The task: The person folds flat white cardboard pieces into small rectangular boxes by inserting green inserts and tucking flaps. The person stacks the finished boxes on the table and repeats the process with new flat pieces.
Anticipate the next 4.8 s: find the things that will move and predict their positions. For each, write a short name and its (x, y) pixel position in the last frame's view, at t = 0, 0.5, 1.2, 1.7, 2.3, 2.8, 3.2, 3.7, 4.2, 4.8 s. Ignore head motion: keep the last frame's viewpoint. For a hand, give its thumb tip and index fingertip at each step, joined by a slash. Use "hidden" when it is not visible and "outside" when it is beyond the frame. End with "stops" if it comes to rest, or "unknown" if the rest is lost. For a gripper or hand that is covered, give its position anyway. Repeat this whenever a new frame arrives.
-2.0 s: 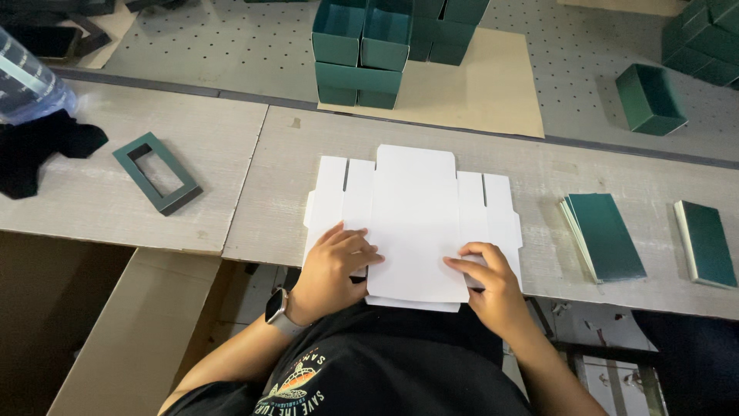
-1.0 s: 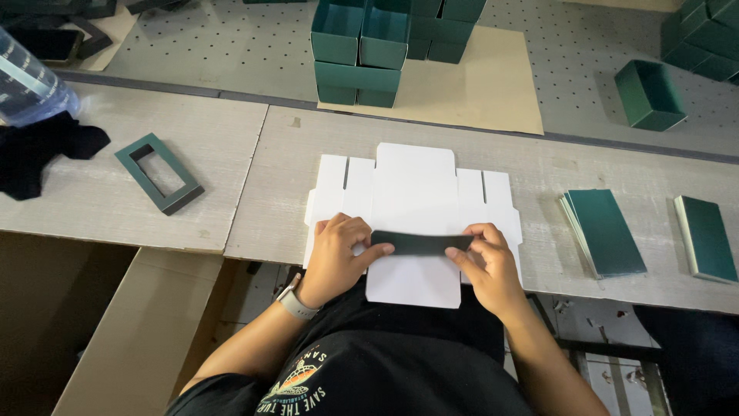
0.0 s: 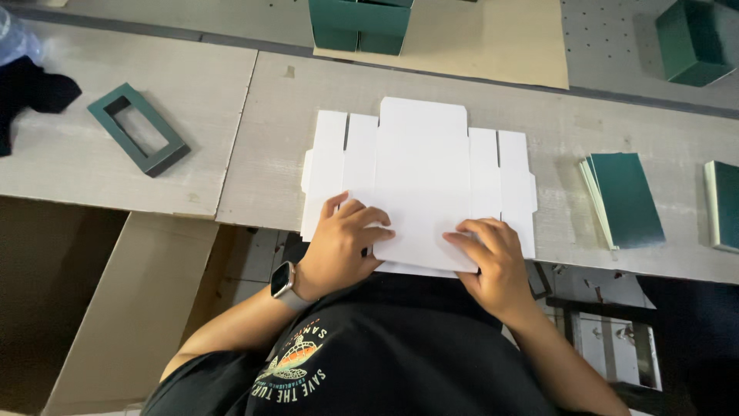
white and green cardboard box blank: (421, 187) (422, 188) (421, 187) (421, 187) (421, 184) (422, 173) (423, 171) (422, 170) (427, 170) (449, 163)
left hand: (381, 250)/(389, 238) (399, 226)/(375, 230) (395, 226)/(406, 200) (408, 234)/(404, 206) (397, 211)/(396, 212) (399, 195)/(408, 165) (400, 187)/(411, 161) (404, 192)/(413, 160) (438, 214)/(454, 163) (338, 152)/(391, 142)
right hand: (448, 255)/(448, 240) (450, 229)/(466, 241) (448, 232)/(445, 197) (437, 238)/(441, 213) (450, 214)/(450, 216) (440, 194)/(433, 167) (448, 191)/(435, 164) (447, 189)/(448, 151) (534, 186)/(532, 150) (501, 265)/(499, 241)

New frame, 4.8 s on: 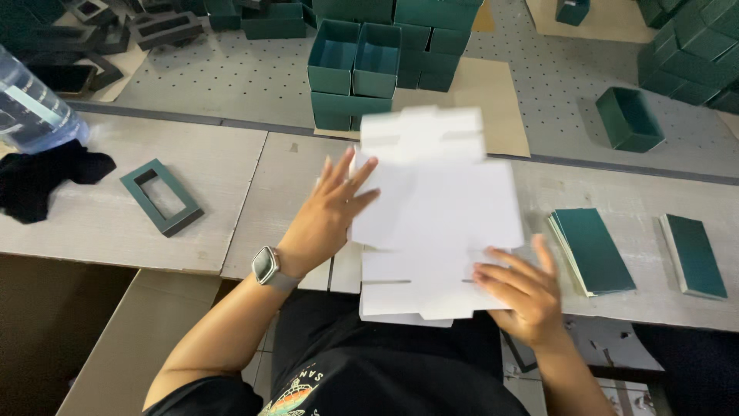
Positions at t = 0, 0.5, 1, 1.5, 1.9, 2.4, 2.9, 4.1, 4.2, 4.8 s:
white and green cardboard box blank: (427, 214) (417, 217) (414, 212) (418, 218) (418, 203) (412, 204) (408, 207) (412, 216) stops
left hand: (334, 207)/(378, 198) (372, 250)/(347, 189) (398, 247)/(403, 219) (406, 304)/(392, 265) (401, 249)/(396, 231) (388, 256)/(398, 261) (407, 316)/(398, 288) (407, 310)/(417, 287) stops
right hand: (480, 303)/(477, 282) (446, 248)/(479, 206) (426, 251)/(430, 226) (415, 293)/(421, 264) (418, 249)/(427, 229) (453, 274)/(440, 262) (407, 270)/(380, 249) (363, 244)/(342, 260) (366, 242)/(344, 259) (451, 262)/(407, 260)

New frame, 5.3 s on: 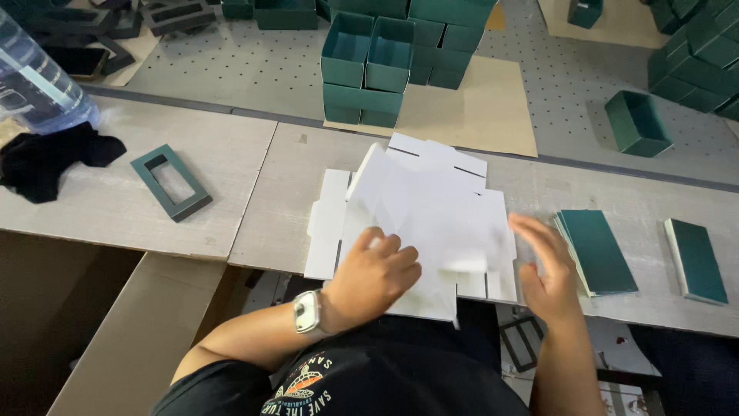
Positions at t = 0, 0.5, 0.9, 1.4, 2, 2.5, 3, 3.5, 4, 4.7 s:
white and green cardboard box blank: (425, 213) (425, 230) (415, 227) (417, 236) (419, 224) (421, 226) (419, 227) (419, 229) (422, 214) (451, 220)
left hand: (410, 264)/(408, 269) (316, 162)/(311, 153) (338, 196)/(344, 153) (365, 277)/(379, 251) (390, 232)/(369, 216) (397, 220)/(383, 215) (384, 257)/(386, 241) (402, 279)/(398, 252) (402, 235)/(408, 179) (373, 178)/(371, 198)
right hand: (530, 260)/(511, 224) (478, 279)/(459, 266) (475, 299)/(449, 267) (467, 275)/(446, 260) (441, 238)/(467, 218) (469, 230)/(463, 226) (444, 260)/(446, 245) (434, 273)/(438, 257) (437, 233)/(441, 192) (514, 284)/(523, 243)

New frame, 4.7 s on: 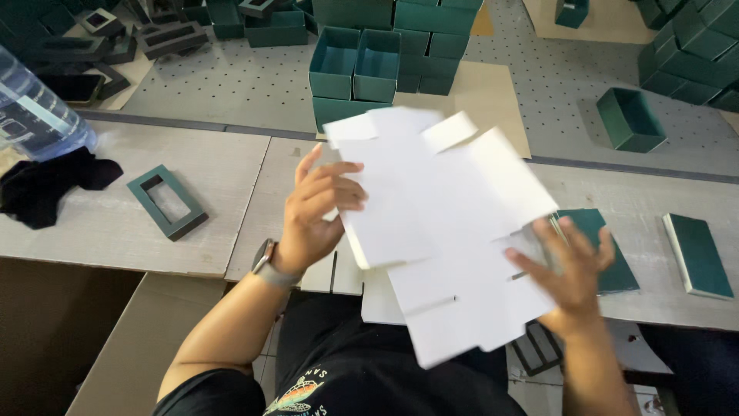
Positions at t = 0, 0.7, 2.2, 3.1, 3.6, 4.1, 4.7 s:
white and green cardboard box blank: (439, 229) (409, 220) stops
left hand: (358, 192)/(357, 212) (383, 255)/(348, 193) (406, 260)/(412, 239) (415, 326)/(410, 281) (417, 328)/(405, 280) (416, 329)/(404, 280) (416, 328)/(403, 289)
right hand: (507, 289)/(513, 248) (436, 251)/(462, 219) (418, 257)/(424, 233) (443, 273)/(423, 260) (380, 255)/(338, 261) (370, 247)/(337, 262) (406, 251)/(388, 275)

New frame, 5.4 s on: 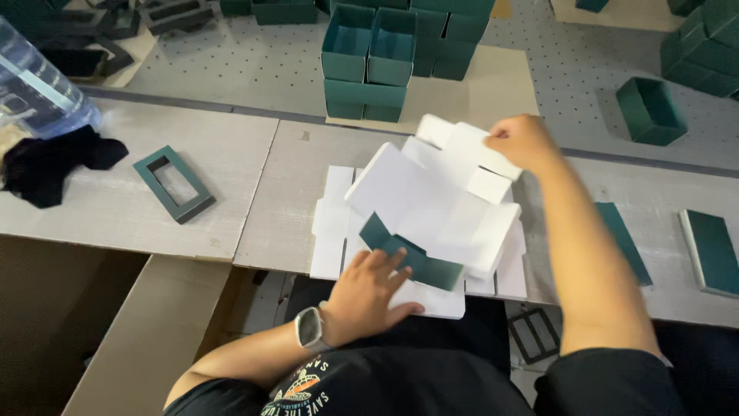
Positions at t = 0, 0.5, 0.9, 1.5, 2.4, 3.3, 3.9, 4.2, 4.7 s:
white and green cardboard box blank: (432, 208) (433, 233) (432, 244) (433, 240) (433, 240) (432, 238) (435, 240) (435, 233) (437, 232)
left hand: (422, 309)/(409, 269) (387, 289)/(374, 242) (358, 269)/(367, 259) (384, 257)/(377, 262) (399, 263)/(410, 259) (387, 261)/(409, 258) (383, 294)/(408, 255) (401, 272)/(408, 257) (405, 253)/(386, 272)
right hand: (485, 144)/(488, 141) (501, 252)/(495, 236) (523, 295)/(490, 270) (482, 267)/(487, 271) (481, 272)/(460, 268) (479, 270)/(463, 269) (479, 296)/(460, 268) (471, 276)/(459, 265) (474, 267)/(481, 223)

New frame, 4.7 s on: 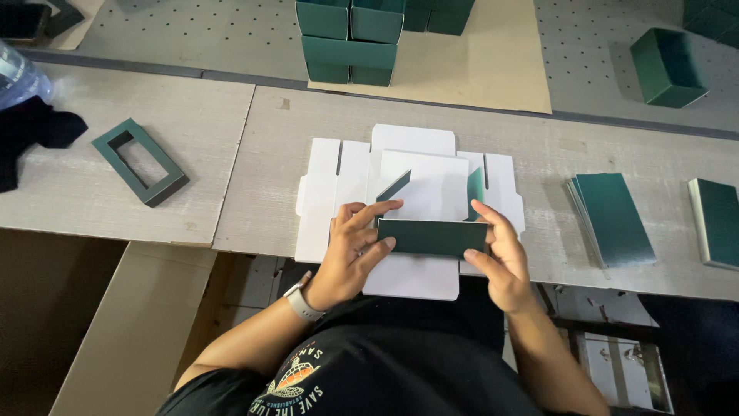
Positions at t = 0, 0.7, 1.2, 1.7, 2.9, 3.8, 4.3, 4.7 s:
white and green cardboard box blank: (430, 216) (425, 210) (425, 214) (433, 222) (431, 225) (413, 216) (424, 245) (429, 218)
left hand: (395, 242)/(374, 262) (396, 246)/(390, 244) (421, 254)/(420, 255) (423, 263)/(415, 271) (412, 267)/(412, 275) (411, 272)/(386, 257) (387, 241)/(375, 215) (374, 229)/(380, 211)
right hand: (469, 252)/(478, 204) (458, 248)/(464, 251) (425, 264)/(444, 266) (428, 288)/(437, 272) (426, 296)/(442, 286) (422, 275)/(412, 261) (470, 244)/(480, 231) (488, 230)/(471, 215)

